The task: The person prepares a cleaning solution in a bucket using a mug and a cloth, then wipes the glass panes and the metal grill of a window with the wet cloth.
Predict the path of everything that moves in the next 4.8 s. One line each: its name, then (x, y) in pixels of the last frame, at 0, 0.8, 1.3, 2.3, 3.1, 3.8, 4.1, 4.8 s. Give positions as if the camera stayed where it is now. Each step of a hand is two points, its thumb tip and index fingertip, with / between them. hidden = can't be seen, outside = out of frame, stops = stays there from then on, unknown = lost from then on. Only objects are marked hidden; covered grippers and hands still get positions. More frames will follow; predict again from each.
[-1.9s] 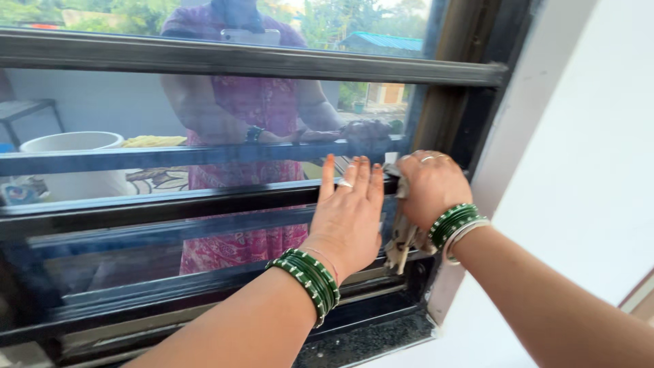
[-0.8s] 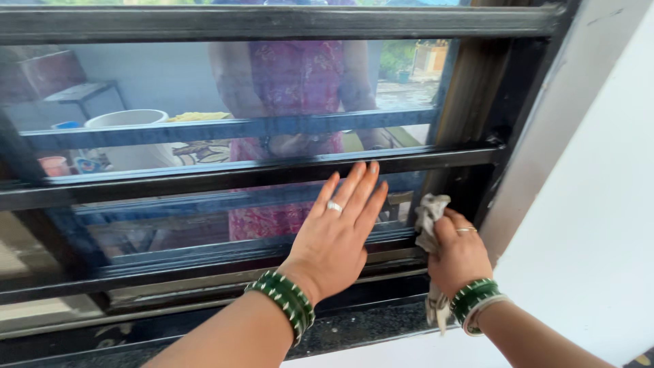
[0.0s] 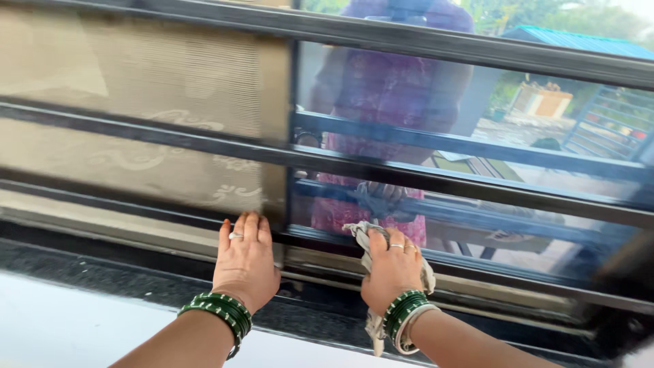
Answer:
grey-white cleaning cloth: (370, 256) (273, 224) (274, 224) (297, 241) (318, 244) (299, 239) (301, 252) (304, 209)
left hand: (273, 266)/(266, 214) (247, 233)/(254, 233) (241, 234)/(252, 233) (279, 230)/(259, 233) (282, 239)/(264, 237) (283, 237)/(263, 238) (279, 236)/(265, 236) (257, 183)/(250, 163)
right hand: (372, 275)/(374, 228) (290, 210)/(261, 189) (290, 202)/(265, 172) (311, 212)/(302, 203) (323, 210)/(301, 199) (305, 205)/(288, 175) (306, 226)/(286, 210) (327, 188)/(304, 180)

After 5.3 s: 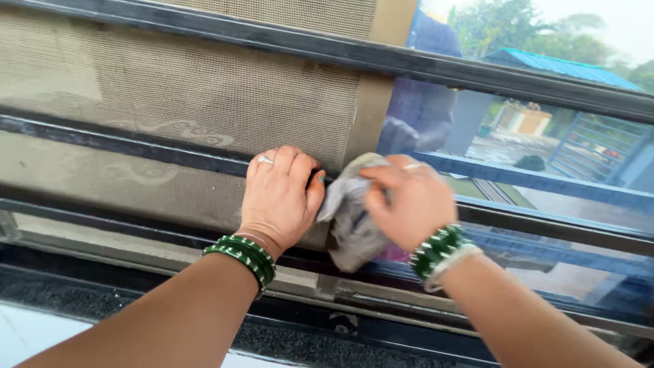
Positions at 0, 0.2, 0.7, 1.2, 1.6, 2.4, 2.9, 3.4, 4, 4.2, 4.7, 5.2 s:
grey-white cleaning cloth: (354, 213) (394, 221) (371, 205) (357, 199) (351, 197) (355, 208) (330, 279) (312, 282) (229, 229) (210, 212) (155, 213) (273, 242)
left hand: (322, 176)/(316, 167) (321, 172)/(312, 170) (319, 164)/(310, 166) (322, 166)/(310, 169) (319, 163)/(309, 169) (323, 175)/(322, 169) (294, 233)/(288, 236) (290, 232)/(297, 243) (153, 246)/(148, 218) (129, 251)/(145, 214) (116, 239)/(141, 232) (122, 237)/(133, 246)
right hand: (377, 190)/(367, 178) (403, 173)/(391, 160) (379, 160)/(367, 142) (365, 146)/(357, 135) (364, 159)/(355, 147) (366, 180)/(362, 165) (349, 263)/(351, 249) (317, 278)/(316, 229) (252, 238)/(223, 214) (219, 206)/(196, 190) (180, 213)/(143, 204) (296, 252)/(267, 237)

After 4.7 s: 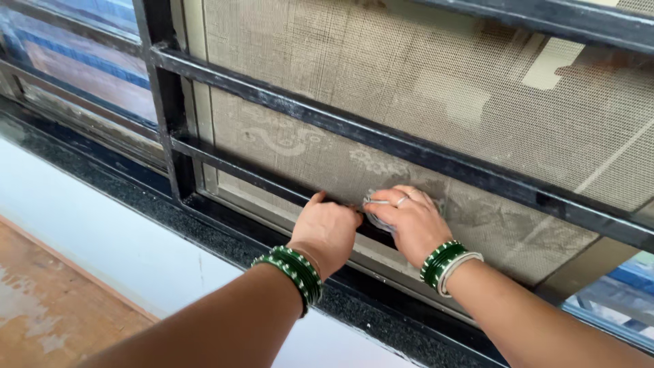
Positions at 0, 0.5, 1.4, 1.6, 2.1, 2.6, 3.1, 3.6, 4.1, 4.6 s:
grey-white cleaning cloth: (378, 212) (495, 269) (296, 164) (281, 144) (451, 229) (563, 267) (365, 183) (230, 125) (204, 111) (205, 116)
left hand: (340, 230)/(355, 226) (348, 231)/(353, 240) (228, 178)/(225, 163) (211, 169)/(209, 153) (222, 161)/(223, 158) (225, 171)/(221, 154) (186, 142)/(176, 146) (147, 123)/(150, 112) (155, 117)/(155, 101) (155, 124)/(161, 110)
right hand: (403, 217)/(369, 201) (526, 289)/(488, 262) (303, 152)/(328, 123) (274, 161)/(275, 125) (444, 254)/(458, 231) (509, 235)/(545, 242) (344, 181)/(372, 184) (218, 140)/(241, 120) (195, 137)/(202, 102) (189, 143)/(203, 117)

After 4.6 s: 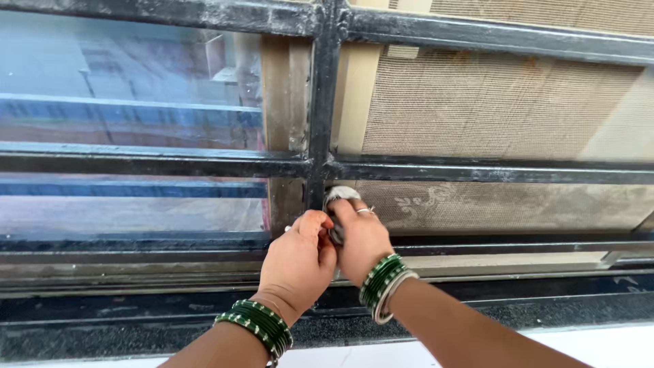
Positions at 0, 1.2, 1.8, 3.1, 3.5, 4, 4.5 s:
grey-white cleaning cloth: (340, 208) (423, 276) (391, 276) (629, 268) (575, 272) (441, 269) (349, 272)
left hand: (326, 245)/(323, 225) (323, 301)/(335, 292) (354, 313)/(370, 302) (531, 288)/(531, 274) (521, 304)/(542, 269) (401, 308)/(430, 272) (299, 334)/(327, 296)
right hand: (338, 244)/(339, 210) (435, 270)/(459, 263) (385, 288)/(398, 263) (628, 270)/outside (575, 266)/(584, 256) (441, 273)/(450, 263) (336, 298)/(338, 287)

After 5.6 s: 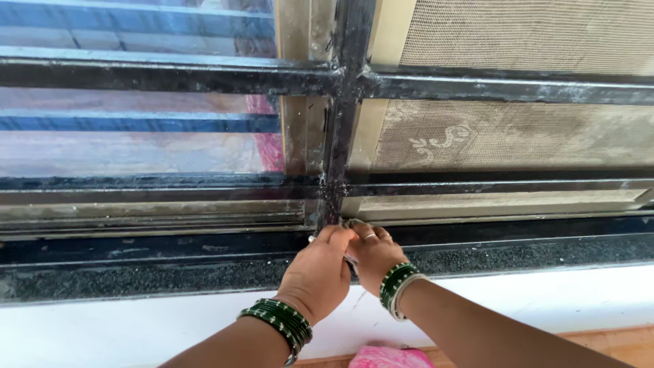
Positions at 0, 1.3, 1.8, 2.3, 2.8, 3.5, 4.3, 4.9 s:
grey-white cleaning cloth: (349, 240) (391, 228) (425, 257) (391, 230) (371, 212) (385, 197) (398, 143) (397, 145)
left hand: (342, 259)/(351, 235) (383, 202)/(375, 205) (401, 199)/(361, 185) (378, 190)/(376, 193) (349, 176)/(327, 157) (344, 191)/(306, 168) (344, 194)/(304, 169) (346, 130)/(331, 120)
right hand: (359, 259)/(344, 232) (394, 243)/(408, 199) (462, 192)/(455, 205) (421, 205)/(412, 189) (379, 140)/(377, 116) (387, 152)/(369, 133) (435, 114)/(412, 79) (413, 93)/(391, 80)

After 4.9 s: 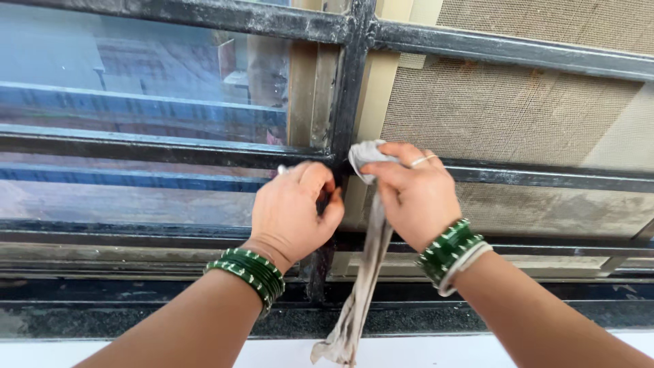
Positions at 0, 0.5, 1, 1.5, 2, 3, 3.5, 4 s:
grey-white cleaning cloth: (374, 210) (379, 207) (400, 211) (555, 238) (507, 242) (319, 212) (297, 219) (283, 184)
left hand: (336, 196)/(326, 188) (340, 177)/(324, 141) (361, 198)/(360, 157) (391, 202)/(400, 155) (345, 191)/(342, 135) (259, 185)/(263, 130) (239, 183)/(244, 134) (238, 188)/(242, 136)
right hand: (385, 173)/(370, 163) (394, 172)/(362, 158) (418, 185)/(403, 145) (590, 196)/(586, 159) (497, 195)/(499, 158) (337, 226)/(317, 171) (307, 194)/(290, 141) (286, 117)/(301, 57)

